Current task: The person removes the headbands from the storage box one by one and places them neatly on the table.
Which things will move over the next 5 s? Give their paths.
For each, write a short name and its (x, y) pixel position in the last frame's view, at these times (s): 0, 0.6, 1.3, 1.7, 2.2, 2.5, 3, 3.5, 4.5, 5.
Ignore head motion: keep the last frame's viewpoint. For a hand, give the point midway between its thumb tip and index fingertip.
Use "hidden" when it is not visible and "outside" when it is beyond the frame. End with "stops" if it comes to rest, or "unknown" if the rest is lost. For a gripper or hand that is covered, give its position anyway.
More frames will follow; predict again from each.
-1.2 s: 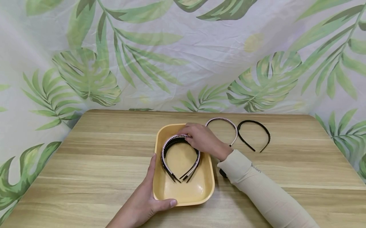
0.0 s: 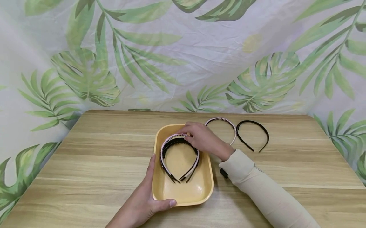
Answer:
pink headband with black tips: (180, 155) (181, 153) (194, 145) (202, 142) (215, 138) (221, 137) (233, 134) (247, 133) (264, 131) (274, 133)
right hand: (174, 136) (176, 133) (189, 124) (198, 122) (209, 118) (216, 117) (228, 115) (240, 115) (257, 114) (265, 116)

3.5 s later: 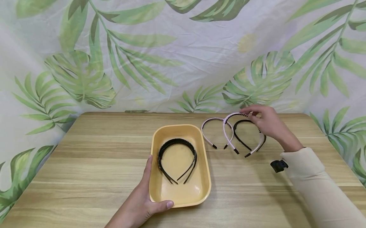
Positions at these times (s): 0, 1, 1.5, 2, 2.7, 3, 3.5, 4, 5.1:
pink headband with black tips: (244, 132) (261, 131) (270, 132) (277, 132) (283, 134) (285, 136) stops
right hand: (236, 114) (254, 113) (261, 115) (268, 116) (273, 118) (274, 120) stops

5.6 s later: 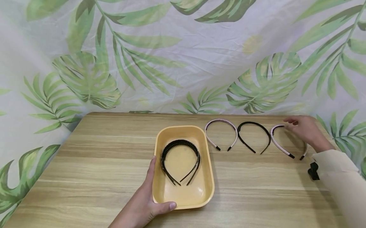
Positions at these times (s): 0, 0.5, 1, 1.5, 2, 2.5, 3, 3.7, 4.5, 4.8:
right hand: (276, 123) (266, 122) (256, 121) (247, 123) (237, 127) (224, 133) (207, 137) (186, 142) (178, 141) (176, 140)

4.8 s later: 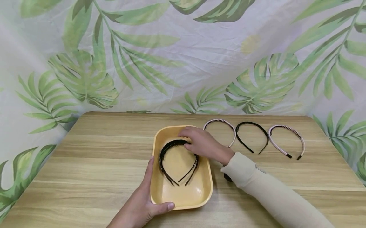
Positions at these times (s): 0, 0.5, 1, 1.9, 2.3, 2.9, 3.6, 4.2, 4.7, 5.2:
black toothed headband: (179, 161) (179, 161) (179, 160) (180, 159) (180, 159) (181, 157) (188, 154) (203, 151) (219, 152) (230, 156)
right hand: (174, 140) (174, 140) (175, 141) (175, 139) (174, 138) (175, 136) (184, 132) (199, 129) (213, 130) (223, 135)

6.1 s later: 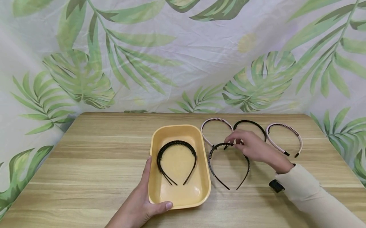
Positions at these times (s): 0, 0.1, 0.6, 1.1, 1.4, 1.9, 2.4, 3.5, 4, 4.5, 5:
black toothed headband: (229, 164) (229, 165) (227, 168) (226, 170) stops
right hand: (222, 143) (221, 144) (219, 148) (217, 150) (216, 151) (215, 151) (215, 150) (214, 150) (214, 148) (212, 144) (208, 140)

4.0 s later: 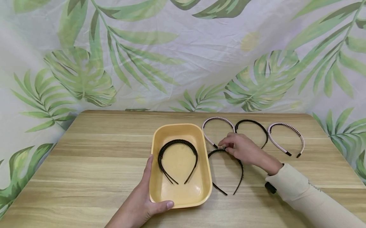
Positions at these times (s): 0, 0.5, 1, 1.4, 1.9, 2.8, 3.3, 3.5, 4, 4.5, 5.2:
right hand: (215, 147) (214, 143) (210, 139) (204, 138) (196, 138) (180, 143) (174, 140) (173, 140) (171, 138) stops

